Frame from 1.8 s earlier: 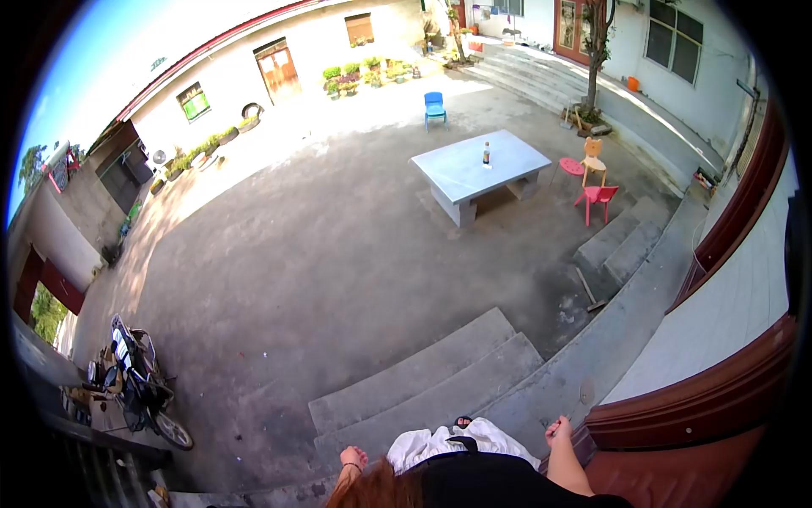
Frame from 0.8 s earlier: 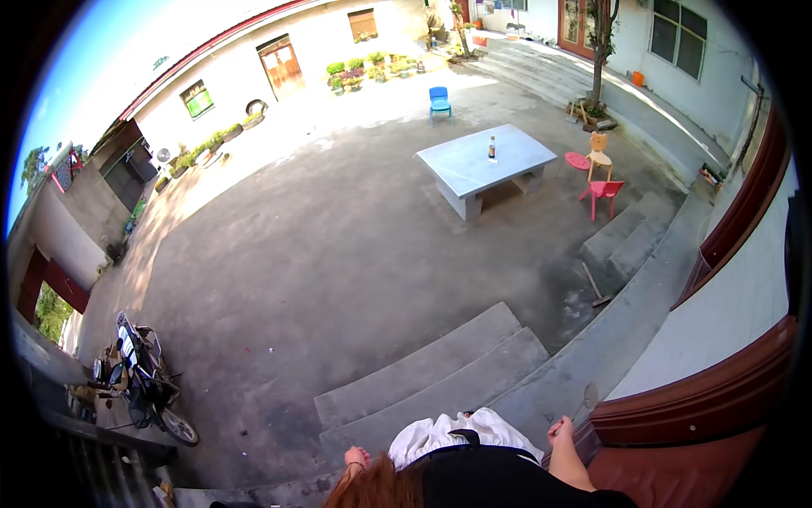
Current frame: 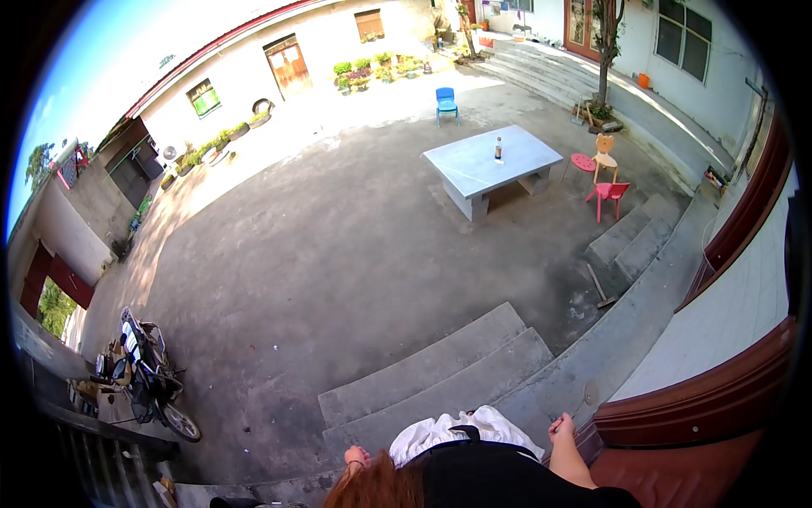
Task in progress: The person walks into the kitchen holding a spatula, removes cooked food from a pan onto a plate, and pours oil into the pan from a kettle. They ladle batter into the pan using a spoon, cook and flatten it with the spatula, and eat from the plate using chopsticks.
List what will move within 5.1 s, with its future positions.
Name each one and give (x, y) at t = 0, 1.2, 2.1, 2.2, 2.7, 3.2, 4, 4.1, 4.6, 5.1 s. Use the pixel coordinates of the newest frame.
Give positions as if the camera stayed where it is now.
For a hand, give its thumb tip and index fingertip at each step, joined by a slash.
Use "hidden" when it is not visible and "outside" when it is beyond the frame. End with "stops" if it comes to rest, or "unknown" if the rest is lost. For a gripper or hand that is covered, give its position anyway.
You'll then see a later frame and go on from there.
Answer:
metal spatula: (582, 405) (591, 416) (589, 415) (589, 416) (588, 416) (592, 404) (409, 443) (394, 473) outside hidden
red door with metal handle: (670, 476) (670, 476) (670, 476) (670, 476) (670, 476) (670, 476) (670, 476) (670, 476) hidden outside
left hand: (353, 445)/(360, 446) (361, 446)/(365, 448) (360, 449)/(364, 449) (360, 449)/(365, 450) (357, 455)/(362, 456) (359, 475)/(366, 473) outside outside outside outside
right hand: (565, 411)/(562, 419) (573, 423)/(570, 429) (571, 423)/(568, 430) (572, 424)/(568, 431) (570, 424)/(567, 431) (578, 414)/(578, 420) (453, 437)/(457, 436) (440, 462)/(443, 460) outside unknown

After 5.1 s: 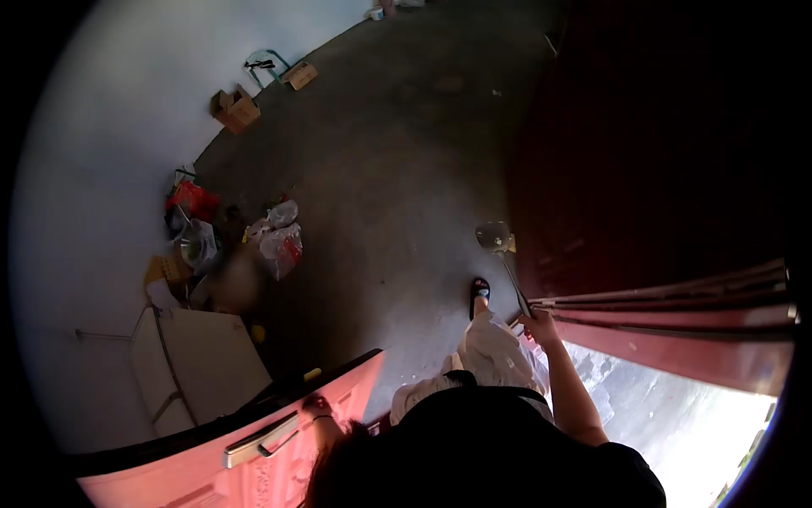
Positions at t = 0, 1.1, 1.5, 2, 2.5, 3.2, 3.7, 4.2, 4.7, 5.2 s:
metal spatula: (510, 267) (506, 63) (534, 48) (546, 24) (559, 22) outside outside outside stops
left hand: (303, 398)/(307, 398) (337, 75)/(341, 75) (403, 40)/(405, 41) (432, 12)/(430, 13) outside outside outside outside outside outside
right hand: (521, 318)/(524, 324) (496, 77)/(497, 79) (520, 54)/(518, 54) (535, 26)/(535, 25) (546, 21)/(546, 20) outside outside outside stops

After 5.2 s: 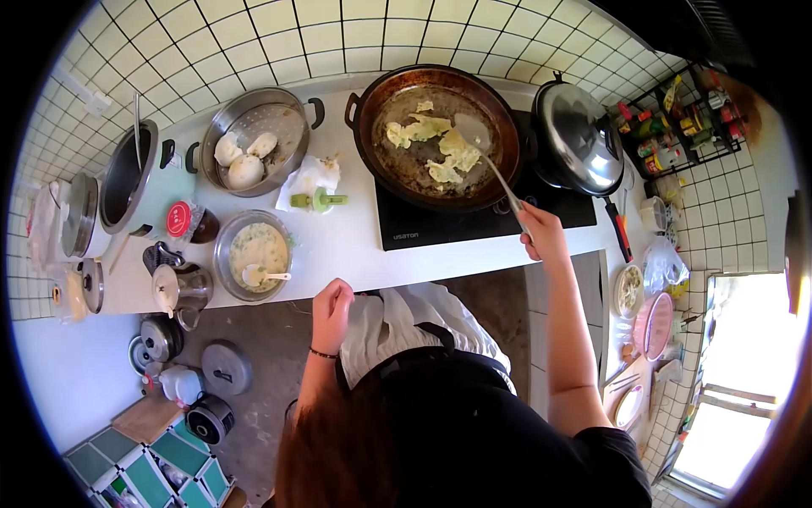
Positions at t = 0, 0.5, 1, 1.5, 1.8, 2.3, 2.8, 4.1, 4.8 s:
metal spatula: (492, 165) (493, 167) (536, 163) (500, 157) (469, 140) (513, 137) (456, 119) (532, 145) (534, 171)
egg pancake piece: (457, 154) (457, 152) (464, 143) (450, 132) (430, 117) (427, 118) (413, 111) (455, 143) (455, 143)
ragged egg pancake strip: (416, 130) (416, 130) (416, 130) (412, 124) (397, 114) stops
left hand: (347, 290)/(349, 301) (356, 269)/(357, 280) (349, 263)/(348, 276) (350, 274)/(350, 287) (346, 278)/(347, 289) (337, 280)/(340, 290) (335, 286)/(338, 297) (342, 276)/(342, 288) (342, 280)/(343, 292)
right hand: (523, 213)/(517, 204) (516, 209)/(519, 198) (571, 206)/(573, 188) (546, 185)/(539, 176) (514, 179)/(509, 167) (555, 180)/(553, 166) (505, 131)/(497, 123) (570, 214)/(572, 191) (583, 226)/(581, 206)

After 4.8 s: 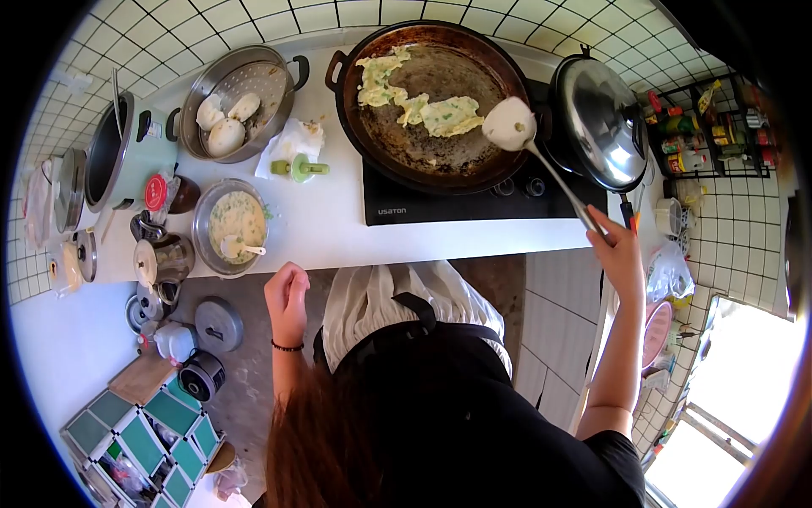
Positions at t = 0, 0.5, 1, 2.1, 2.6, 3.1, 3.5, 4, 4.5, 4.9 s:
metal spatula: (543, 160) (523, 132) (456, 143) (489, 119) (458, 134) (510, 128) (495, 150) (486, 158) (510, 153) (521, 174)
egg pancake piece: (449, 116) (439, 118) (378, 122) (412, 111) (395, 98) (454, 108) (448, 118) (443, 118) (446, 114) (443, 111)
left hand: (303, 273)/(304, 286) (297, 281)/(300, 294) (288, 289)/(291, 300) (282, 298)/(285, 310) (277, 302)/(281, 311) (293, 274)/(293, 286) (284, 277)/(285, 289) (279, 281)/(283, 293) (274, 277)/(279, 291) (294, 263)/(295, 278)
right hand: (591, 236)/(593, 210) (593, 170)/(582, 153) (536, 184)/(522, 166) (564, 152)/(553, 135) (537, 191)/(523, 171) (576, 215)/(571, 189) (542, 218)/(543, 200) (528, 222)/(528, 201) (531, 230)/(535, 206) (533, 242)/(534, 223)

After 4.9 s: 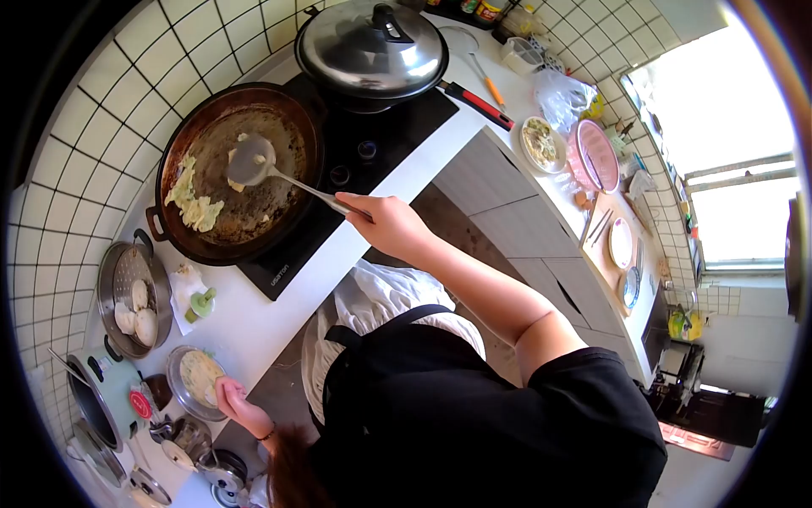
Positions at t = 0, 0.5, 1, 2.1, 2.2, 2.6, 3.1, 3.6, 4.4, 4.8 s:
metal spatula: (292, 180) (396, 172) (597, 205) (590, 170) (590, 172) (598, 174) (597, 169) (598, 171) (597, 170) (607, 180)
white plate with pancakes: (542, 145) (542, 145) (542, 145) (542, 145) (540, 146) (539, 147) (524, 139) (516, 132) (526, 136) (530, 135)
left hand: (225, 383)/(237, 391) (320, 314)/(318, 326) (500, 235)/(498, 248) (531, 153)/(525, 159) (530, 152)/(524, 157) (529, 149)/(521, 151) (509, 137)/(503, 140) (498, 124)/(490, 125) (511, 130)/(501, 124) (569, 93)/(556, 96)
right hand: (351, 216)/(344, 199) (450, 272)/(456, 260) (608, 253)/(613, 235) (613, 212)/(611, 194) (613, 215)/(612, 197) (624, 219)/(623, 206) (621, 217)/(620, 208) (621, 216)/(619, 209) (618, 214)/(616, 209) (623, 225)/(623, 220)

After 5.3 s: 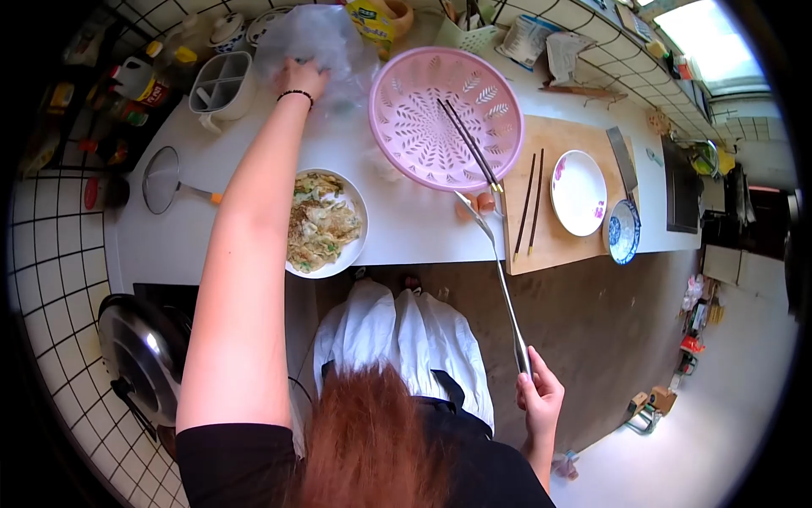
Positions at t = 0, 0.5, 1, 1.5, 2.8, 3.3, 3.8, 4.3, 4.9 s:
metal spatula: (500, 269) (468, 288) (411, 377) outside (223, 503) outside (332, 431) (360, 291) (219, 468)
clear plastic bag: (317, 48) (298, 58) stops
egg pancake piece: (211, 456) (211, 456) (211, 456) (211, 456) (212, 484) (178, 481) (257, 399) (301, 277) (242, 474)
left hand: (328, 71)/(311, 63) (252, 40)/(216, 57) outside outside outside outside outside stops
right hand: (522, 375)/(531, 349) (508, 390)/(515, 363) (469, 424)/(453, 395) outside (226, 501)/(231, 499) outside (410, 461)/(393, 447) (406, 335)/(410, 311) outside/(312, 490)

